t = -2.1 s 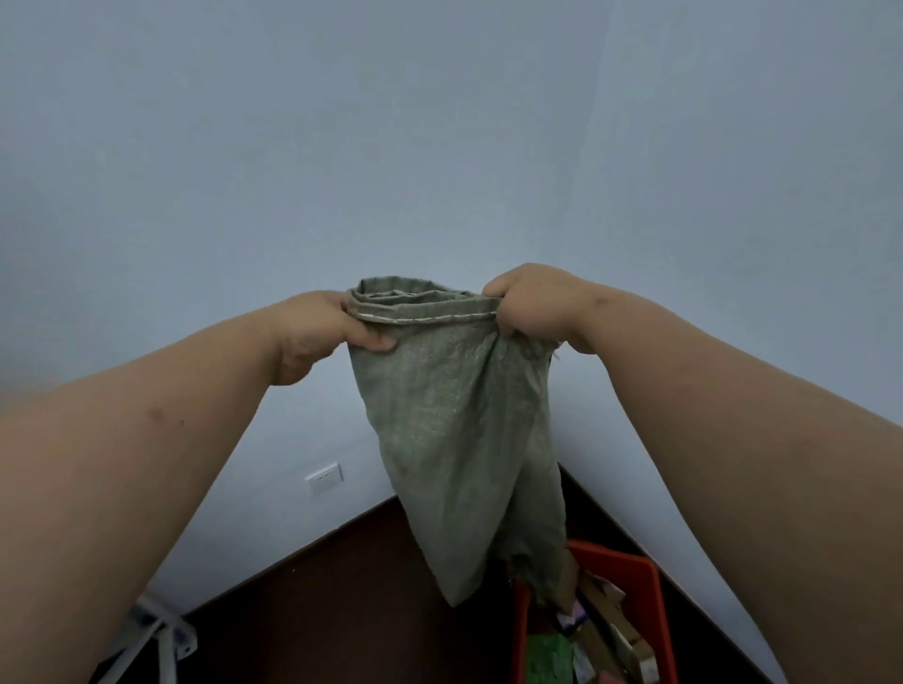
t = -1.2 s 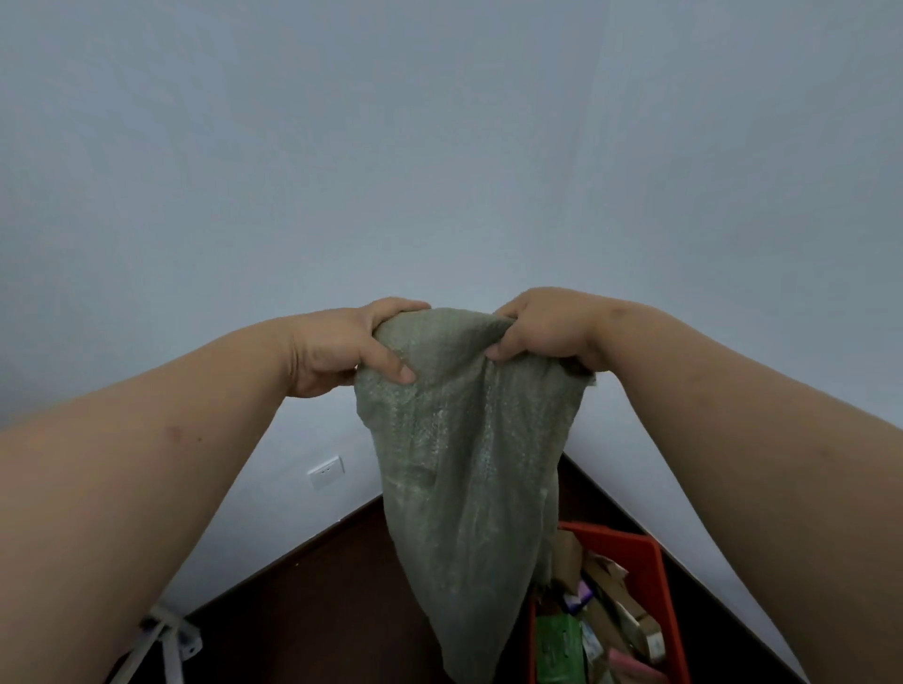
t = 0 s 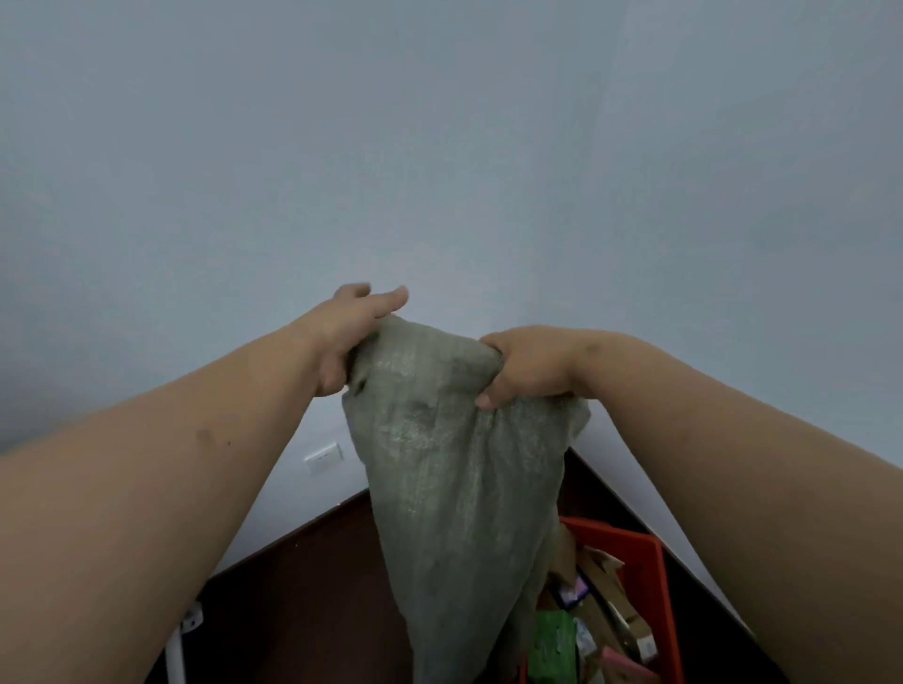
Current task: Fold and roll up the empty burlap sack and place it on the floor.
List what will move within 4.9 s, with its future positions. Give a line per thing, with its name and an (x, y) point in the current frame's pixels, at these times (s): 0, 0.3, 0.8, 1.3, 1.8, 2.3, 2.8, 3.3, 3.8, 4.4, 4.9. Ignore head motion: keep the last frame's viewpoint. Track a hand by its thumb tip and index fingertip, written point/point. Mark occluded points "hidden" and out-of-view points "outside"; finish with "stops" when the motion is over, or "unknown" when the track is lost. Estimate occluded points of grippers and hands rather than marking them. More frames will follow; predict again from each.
green woven sack: (460, 472) (509, 493) (525, 446) (503, 435) (523, 371) (568, 289) (547, 320) (568, 396) (538, 421) (561, 392) (553, 397)
left hand: (412, 301)/(398, 308) (452, 382)/(450, 375) (481, 364)/(450, 378) (529, 398)/(519, 368) (522, 340)/(500, 356) (572, 281)/(562, 294) (560, 307)/(559, 291) (588, 357)/(567, 325) (563, 408)/(530, 362) (589, 372)/(555, 385) (604, 379)/(536, 321)
right hand: (477, 405)/(467, 374) (527, 416)/(525, 397) (547, 387)/(545, 390) (520, 375)/(511, 390) (551, 293)/(534, 298) (604, 208)/(579, 209) (584, 231)/(569, 234) (578, 316)/(571, 323) (576, 362)/(597, 354) (601, 347)/(565, 345) (564, 348)/(562, 344)

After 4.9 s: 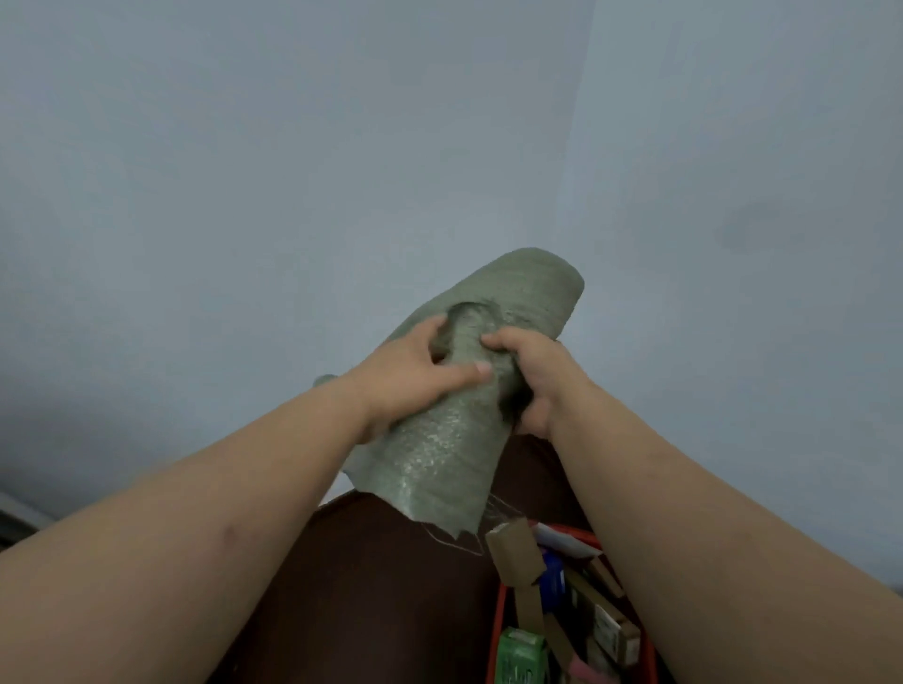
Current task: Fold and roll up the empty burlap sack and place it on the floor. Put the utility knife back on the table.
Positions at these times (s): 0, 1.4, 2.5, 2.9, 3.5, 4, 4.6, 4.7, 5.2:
green woven sack: (463, 389) (355, 411) (369, 409) (392, 454) (394, 496) (380, 503) stops
left hand: (496, 369)/(454, 314) (342, 326)/(335, 344) (321, 387)/(308, 421) (342, 468)/(352, 472) (359, 510)/(357, 503) (357, 507)/(328, 500) (356, 490)/(331, 475) (357, 484)/(330, 467) (351, 515)/(323, 486)
right hand: (465, 338)/(489, 338) (381, 348)/(417, 341) (385, 364)/(394, 373) (410, 443)/(409, 437) (402, 494)/(402, 502) (389, 506)/(395, 508) (403, 501)/(403, 504) (407, 495)/(407, 500) (422, 569)/(427, 568)

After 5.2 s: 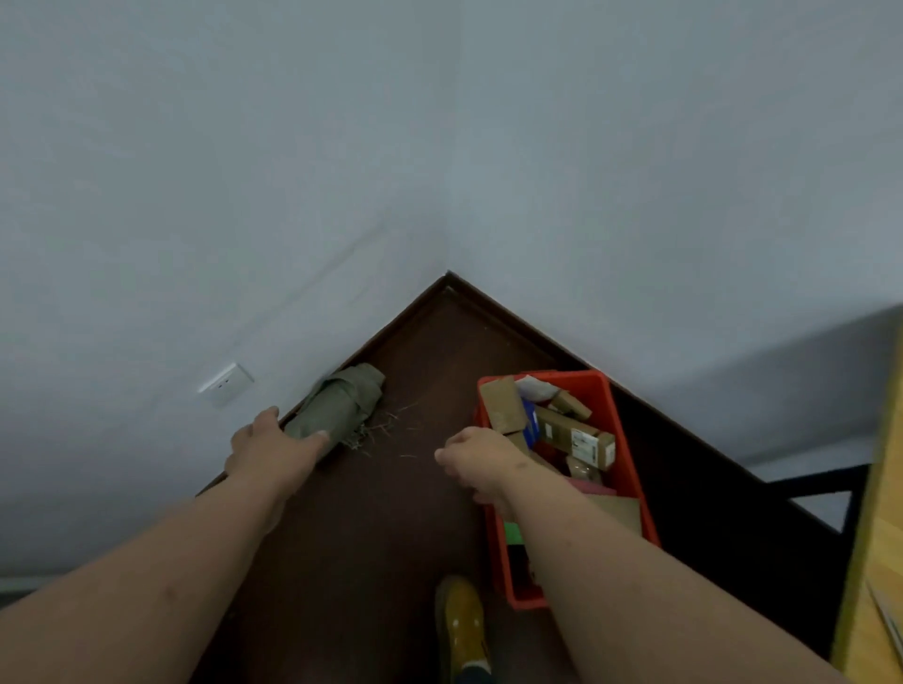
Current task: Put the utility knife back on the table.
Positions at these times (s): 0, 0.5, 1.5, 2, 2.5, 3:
silver utility knife: (889, 625) (889, 625) (901, 677) (893, 579) outside outside
left hand: (326, 426)/(271, 405) (419, 455)/(352, 423) (728, 549)/(652, 488) (711, 548)/(635, 491) (739, 531)/(650, 472) (739, 533)/(659, 482)
right hand: (443, 454)/(443, 452) (562, 512)/(553, 508) outside outside outside outside

